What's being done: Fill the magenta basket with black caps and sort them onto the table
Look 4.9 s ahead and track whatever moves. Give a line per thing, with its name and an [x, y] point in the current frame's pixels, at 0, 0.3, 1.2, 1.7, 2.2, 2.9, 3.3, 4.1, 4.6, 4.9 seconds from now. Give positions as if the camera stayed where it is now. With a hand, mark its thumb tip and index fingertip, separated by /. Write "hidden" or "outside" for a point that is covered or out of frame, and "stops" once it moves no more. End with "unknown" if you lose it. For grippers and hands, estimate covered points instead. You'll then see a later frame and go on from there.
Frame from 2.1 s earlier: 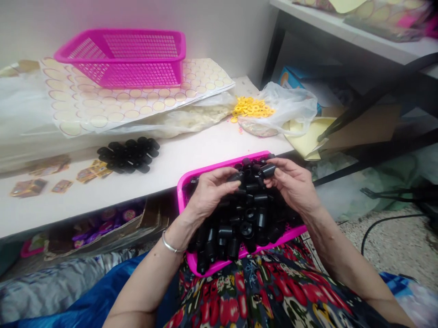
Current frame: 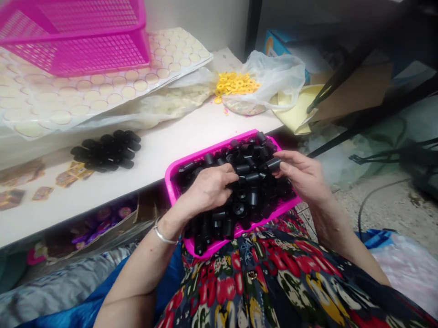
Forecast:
black plastic cap: [273, 165] [260, 181] [245, 195] [252, 181] [228, 201] [230, 192] [218, 178] [216, 172] [217, 184] [210, 186]
left hand: [228, 189]/[233, 189] [229, 201]/[238, 201] [225, 219]/[226, 213] [190, 207]/[187, 199] [208, 224]/[198, 217] [203, 200]/[206, 196] [200, 181]/[199, 166] [199, 173]/[197, 169] [217, 177]/[219, 186] [221, 196]/[218, 173]
right hand: [279, 164]/[276, 155] [266, 183]/[259, 174] [253, 197]/[244, 187] [259, 183]/[254, 171] [239, 201]/[228, 195] [239, 192]/[230, 183] [225, 179]/[222, 169] [226, 179]/[222, 169] [213, 198]/[204, 177] [213, 189]/[215, 175]

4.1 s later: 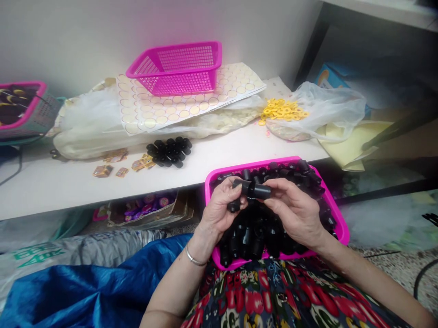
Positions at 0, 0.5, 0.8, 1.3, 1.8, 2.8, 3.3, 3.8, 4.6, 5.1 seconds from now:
black plastic cap: [261, 191] [261, 202] [253, 202] [168, 174] [164, 172] [158, 168] stops
black plastic cap: hidden hidden hidden hidden hidden [280, 256] [308, 269] [345, 287] [297, 197] [266, 214]
left hand: [246, 188]/[241, 183] [261, 196]/[258, 204] [259, 214]/[260, 191] [175, 172]/[173, 173] unknown
right hand: [268, 200]/[266, 189] [253, 214]/[246, 192] [254, 206]/[255, 192] [269, 197]/[265, 192] [272, 202]/[269, 200] [276, 276]/[267, 260] unknown

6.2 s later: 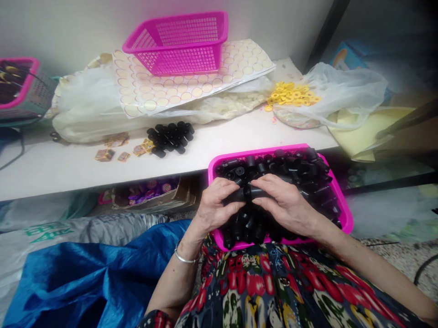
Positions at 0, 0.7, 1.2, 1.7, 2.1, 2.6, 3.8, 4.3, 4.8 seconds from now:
black plastic cap: [257, 192] [243, 200] [162, 166] hidden hidden hidden hidden hidden hidden
black plastic cap: hidden hidden hidden hidden hidden hidden [282, 181] [271, 189] [259, 186]
left hand: [245, 203]/[244, 190] [251, 204]/[253, 190] [172, 164]/[164, 163] [182, 152]/[147, 150] [181, 141]/[144, 141] unknown
right hand: [258, 199]/[248, 187] [241, 220]/[240, 179] [272, 192]/[270, 174] [268, 199]/[265, 183] [271, 199]/[269, 184] [288, 188]/[280, 182] [275, 191]/[277, 167] [264, 198]/[270, 180] [257, 197]/[253, 177]

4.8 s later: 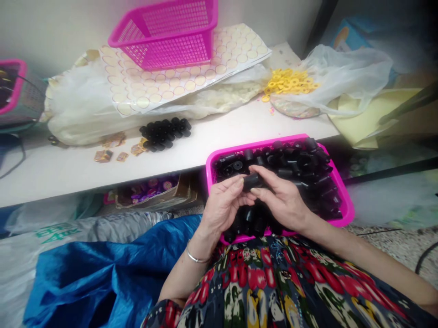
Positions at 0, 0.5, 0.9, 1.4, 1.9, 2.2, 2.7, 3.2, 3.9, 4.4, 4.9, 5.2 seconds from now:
black plastic cap: [253, 181] [165, 157] [163, 147] [162, 150] [162, 150] [162, 150] [162, 150] [162, 150] hidden hidden hidden hidden
black plastic cap: hidden hidden hidden hidden [265, 186] [266, 179] [258, 185] [226, 177] [149, 148] [155, 152] stops
left hand: [250, 186]/[251, 179] [175, 155]/[168, 154] [175, 148]/[166, 149] [232, 195]/[231, 191] [244, 204]/[248, 199] [244, 194]/[240, 183] [249, 194]/[245, 182] [227, 179]/[223, 170] [161, 151]/[156, 150] [211, 185]/[209, 182] [228, 232]/[227, 220] [226, 225]/[225, 219]
right hand: [254, 192]/[250, 171] [270, 187]/[265, 165] [262, 197]/[257, 195] [260, 197]/[252, 195] [269, 201]/[258, 171] [266, 188]/[268, 169] [258, 194]/[260, 176] [249, 197]/[239, 171] [263, 194]/[255, 179] [235, 208]/[229, 209] [236, 209]/[229, 213] [245, 197]/[242, 200]

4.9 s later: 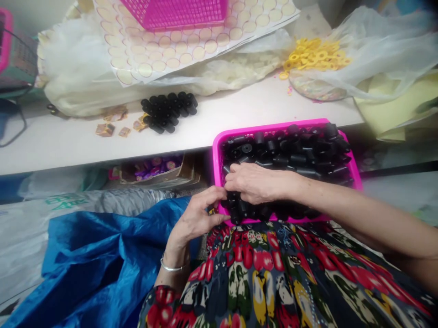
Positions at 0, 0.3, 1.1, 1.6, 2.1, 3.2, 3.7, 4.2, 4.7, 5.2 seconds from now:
black plastic cap: hidden hidden [294, 166] [312, 167] [303, 167] [268, 169] [167, 137] [144, 128] [150, 125] [150, 125]
left hand: [231, 214]/[231, 203] [230, 207]/[229, 201] [250, 218]/[253, 209] [270, 200]/[270, 199] [278, 192]/[281, 175] [286, 182]/[273, 154] [178, 137]/[165, 135] [156, 128]/[149, 126] unknown
right hand: [241, 192]/[233, 196] [251, 181]/[248, 184] [290, 173]/[285, 154] [310, 180]/[310, 158] [303, 177]/[304, 154] [273, 199]/[267, 163] [302, 165]/[302, 154] [300, 170]/[297, 160] [308, 170]/[304, 164] [337, 172]/[331, 174]

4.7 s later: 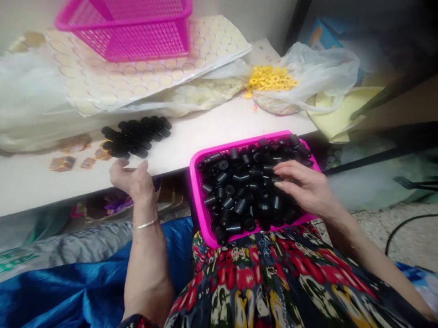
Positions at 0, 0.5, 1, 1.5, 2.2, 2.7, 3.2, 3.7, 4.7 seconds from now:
black plastic cap: hidden hidden hidden [320, 206] [305, 201] [290, 197] [246, 196] [124, 155] [108, 155]
right hand: [278, 182]/[274, 177] [300, 181]/[296, 184] [305, 220]/[292, 211] [301, 218]/[298, 204] [295, 210]/[285, 194] [281, 210]/[275, 192] [260, 216]/[261, 191] [302, 173]/[302, 169] [265, 184]/[259, 178]

